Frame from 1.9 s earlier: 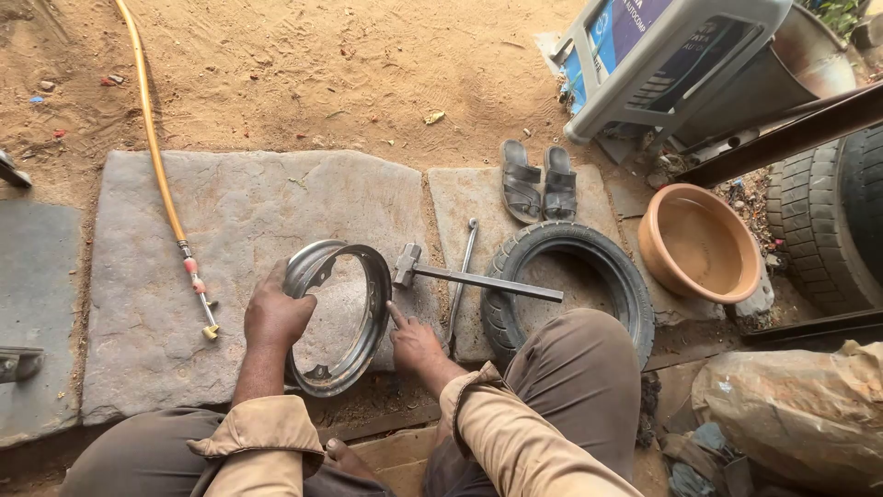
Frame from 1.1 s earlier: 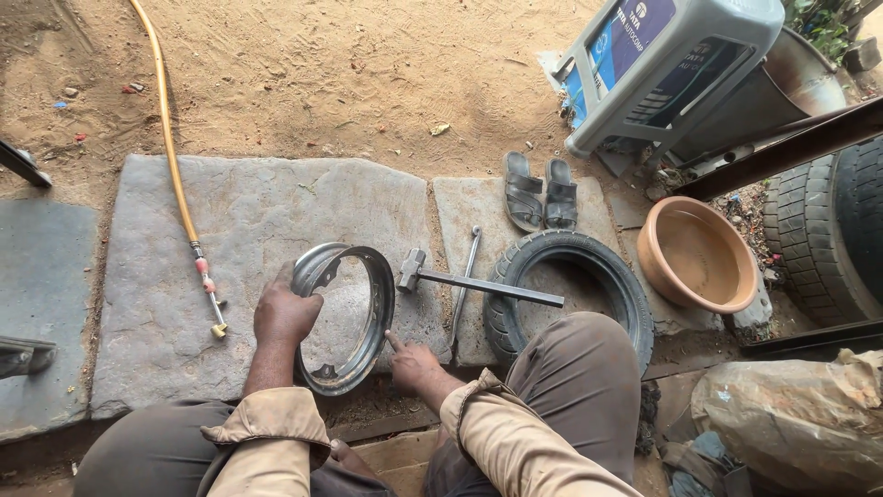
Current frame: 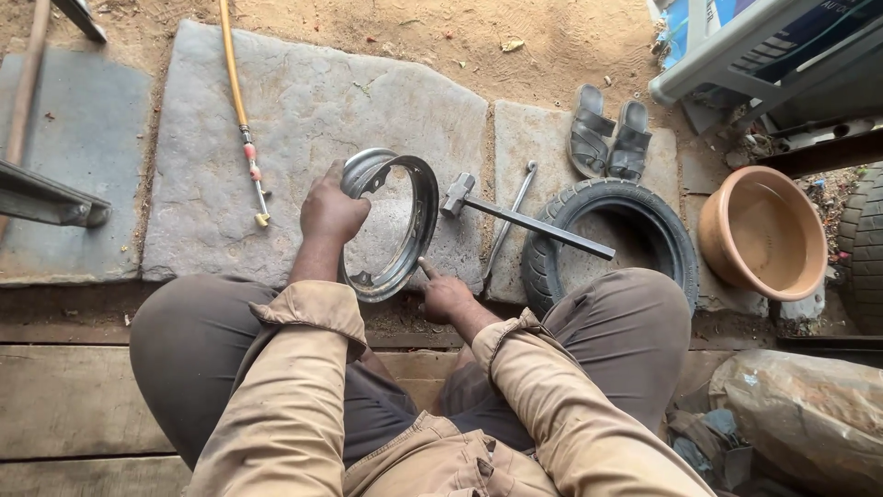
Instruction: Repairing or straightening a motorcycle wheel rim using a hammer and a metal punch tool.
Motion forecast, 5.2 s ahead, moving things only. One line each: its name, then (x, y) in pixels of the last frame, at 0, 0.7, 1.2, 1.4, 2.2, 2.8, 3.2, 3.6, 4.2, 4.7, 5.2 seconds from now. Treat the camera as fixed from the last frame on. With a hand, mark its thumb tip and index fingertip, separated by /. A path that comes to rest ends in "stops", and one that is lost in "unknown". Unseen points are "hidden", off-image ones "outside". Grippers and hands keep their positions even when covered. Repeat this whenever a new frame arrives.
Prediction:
metal wheel rim: (388, 225) (387, 224) (387, 225) (387, 224) (383, 227) (383, 224) (383, 224) (388, 224) (383, 220) (360, 213) (363, 198)
metal-handled hammer: (513, 217) (513, 217) (513, 217) (513, 217) (513, 217) (513, 217) (513, 217) (513, 217) (514, 215) (495, 219) (464, 220)
left hand: (360, 206)/(336, 160) (358, 208)/(334, 160) (359, 207)/(334, 162) (357, 205)/(332, 161) (355, 201)/(330, 160) (354, 201)/(331, 156) (353, 202)/(329, 156) (360, 201)/(334, 157) (362, 191)/(322, 158) (342, 166)/(300, 184) (349, 147)/(304, 154)
right hand: (433, 307)/(408, 281) (427, 305)/(425, 286) (424, 300)/(421, 283) (431, 294)/(424, 259) (428, 290)/(419, 252) (439, 288)/(418, 253) (436, 287)/(416, 254) (435, 280)/(420, 253) (524, 230)/(529, 212) (504, 234)/(521, 235) (480, 224)/(494, 251)

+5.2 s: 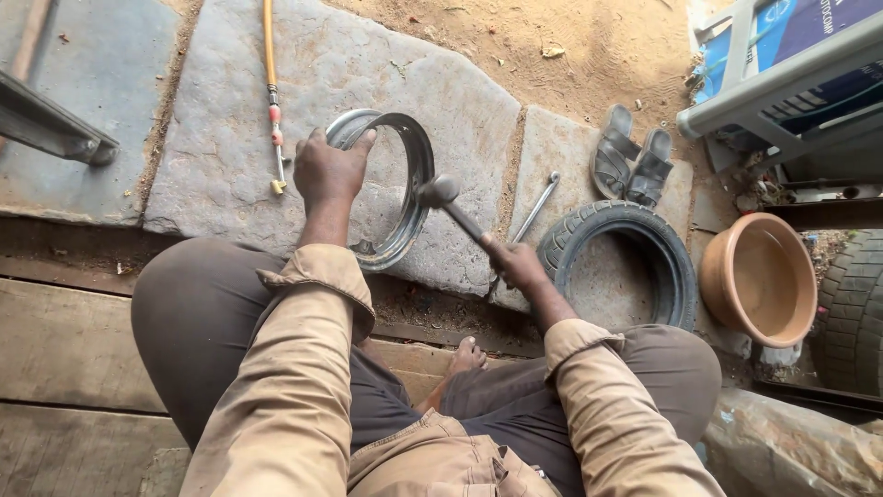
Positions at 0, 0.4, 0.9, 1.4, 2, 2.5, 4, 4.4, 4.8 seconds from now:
metal wheel rim: (378, 191) (386, 187) (390, 187) (384, 182) (384, 179) (395, 195) (408, 202) (397, 201) (400, 197)
metal-handled hammer: (473, 229) (460, 243) (464, 250) (471, 247) (467, 240) (458, 267) (449, 271) stops
left hand: (374, 137)/(326, 136) (392, 142)/(342, 133) (408, 151)/(355, 126) (397, 141)/(343, 122) (401, 139)/(348, 116) (429, 173)/(390, 137) (452, 201)/(411, 150) (438, 178)/(393, 137) (443, 178)/(398, 142)
right hand: (488, 236)/(496, 265) (471, 259)/(491, 282) (473, 260)/(494, 286) (480, 252)/(487, 277) (473, 255)/(488, 280) (467, 279)/(485, 305) (455, 283)/(482, 298) (458, 283)/(482, 304) (462, 284)/(476, 297)

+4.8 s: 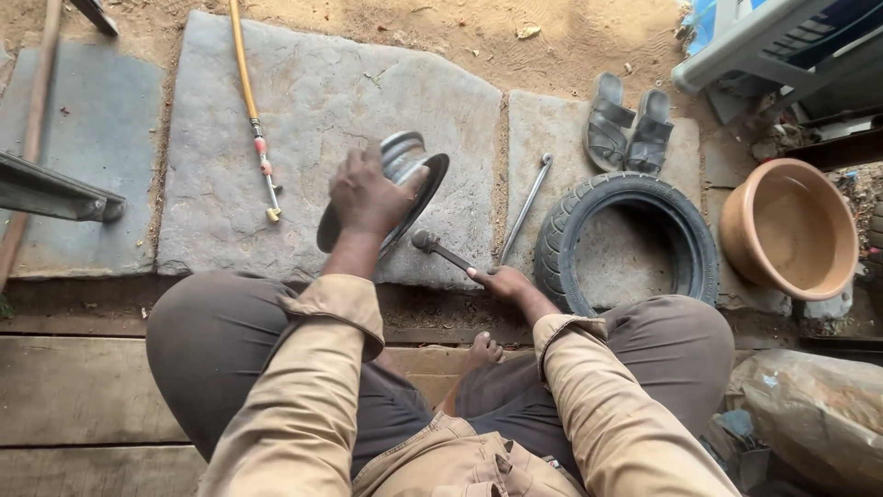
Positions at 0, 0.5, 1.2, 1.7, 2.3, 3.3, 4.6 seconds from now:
metal-handled hammer: (457, 260) (452, 257) (449, 252) (453, 254) (450, 252) (447, 254) (441, 240)
left hand: (423, 172)/(373, 143) (443, 184)/(397, 152) (450, 182)/(404, 143) (447, 183)/(403, 144) (448, 182)/(404, 147) (447, 176)/(403, 142) (403, 162)/(384, 193)
right hand: (469, 270)/(488, 281) (463, 267)/(478, 283) (455, 265)/(469, 291) (458, 265)/(471, 293) (457, 264)/(470, 294) (452, 262)/(467, 292) (446, 255)/(450, 283)

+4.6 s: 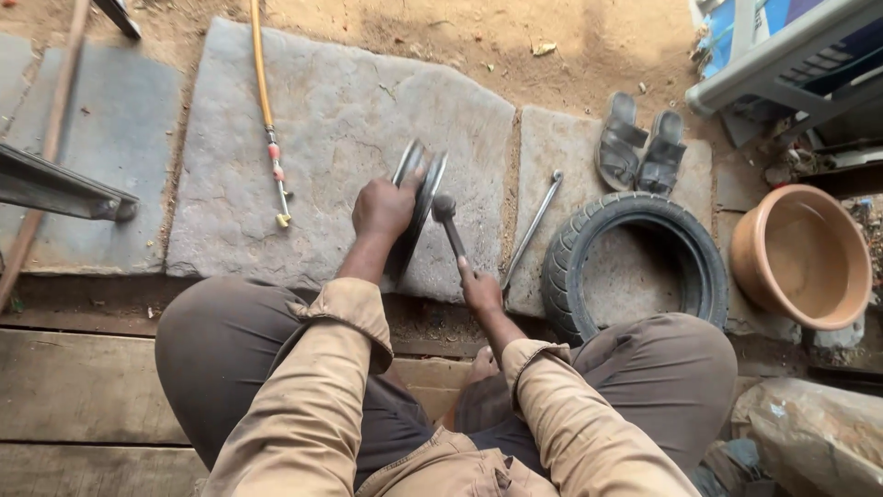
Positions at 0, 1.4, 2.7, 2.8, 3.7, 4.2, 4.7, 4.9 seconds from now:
metal wheel rim: (411, 207) (396, 203) (405, 194) (406, 196) (405, 192) (405, 189) stops
metal-handled hammer: (457, 246) (455, 251) (445, 245) (451, 235) (438, 246) (445, 228) (439, 233) (442, 223)
left hand: (422, 169)/(401, 198) (396, 159)/(390, 193) (406, 153)/(396, 183) (405, 156)/(393, 189) (406, 152)/(400, 181) (407, 148)/(397, 181) stops
right hand: (461, 262)/(463, 289) (458, 262)/(452, 290) (446, 260)/(440, 285) (451, 247)/(442, 274) (444, 254)/(436, 275) (445, 243)/(435, 268) (442, 250)/(436, 275) (444, 235)/(436, 255)

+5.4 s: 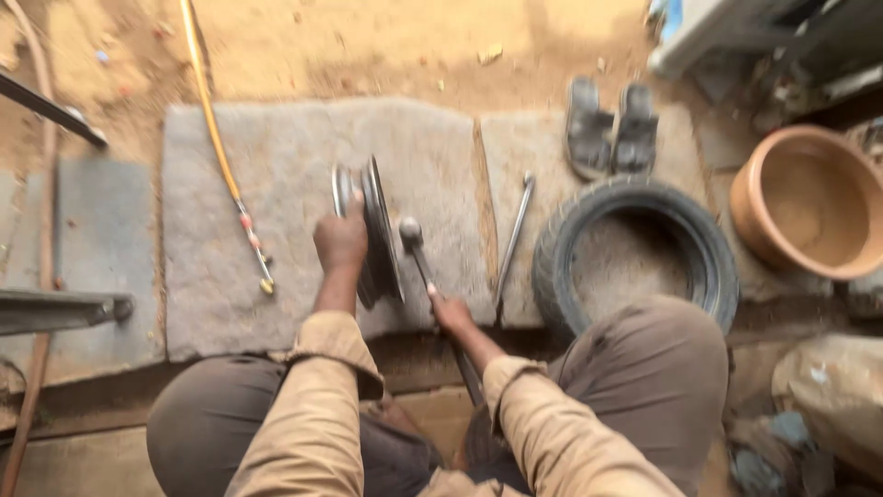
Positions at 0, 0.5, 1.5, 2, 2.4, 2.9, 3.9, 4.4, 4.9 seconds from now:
metal wheel rim: (368, 231) (367, 231) (381, 239) (381, 233) (379, 231) (378, 233) (383, 228) (384, 232) (386, 234)
metal-handled hammer: (425, 275) (426, 266) (431, 270) (430, 269) (430, 267) (432, 268) (429, 275) (438, 256) (446, 256)
left hand: (358, 192)/(350, 224) (361, 195)/(354, 235) (372, 187)/(367, 217) (369, 187)/(363, 217) (364, 185)/(364, 215) (366, 187)/(359, 215) (376, 190)/(366, 216) (377, 189)/(372, 219) (379, 193)/(375, 220)
right hand: (429, 288)/(433, 314) (434, 281)/(432, 304) (440, 283)/(437, 309) (436, 284)/(435, 309) (436, 281)/(440, 308) (437, 282)/(438, 312) (435, 285)/(442, 317) (443, 271)/(440, 299) (448, 270)/(444, 299)

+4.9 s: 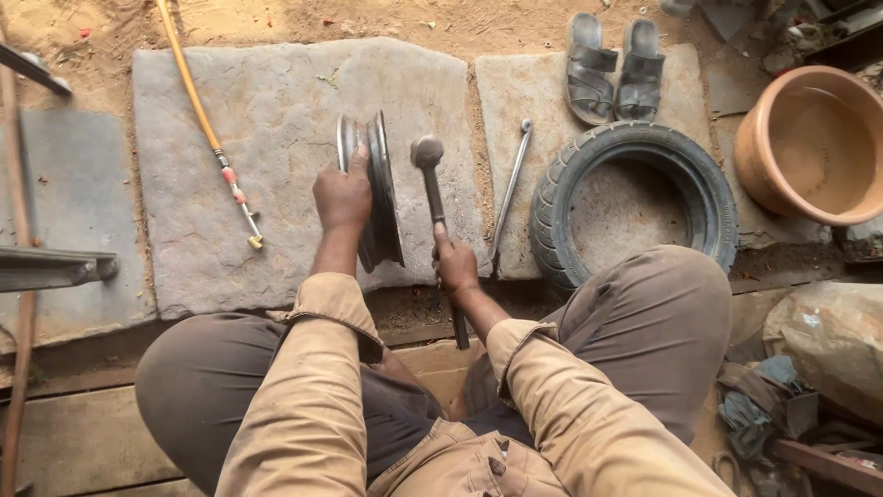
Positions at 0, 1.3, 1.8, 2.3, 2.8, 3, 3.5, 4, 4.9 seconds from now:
metal-handled hammer: (436, 213) (425, 219) (430, 225) (422, 234) (413, 230) (422, 237) (417, 237) (416, 233) (429, 227)
right hand: (439, 227)/(435, 257) (428, 233)/(429, 264) (432, 243)/(432, 268) (426, 247)/(431, 275) (420, 245)/(421, 272) (425, 248)/(428, 280) (424, 250)/(430, 279) (420, 245)/(427, 274) (436, 236)/(434, 262)

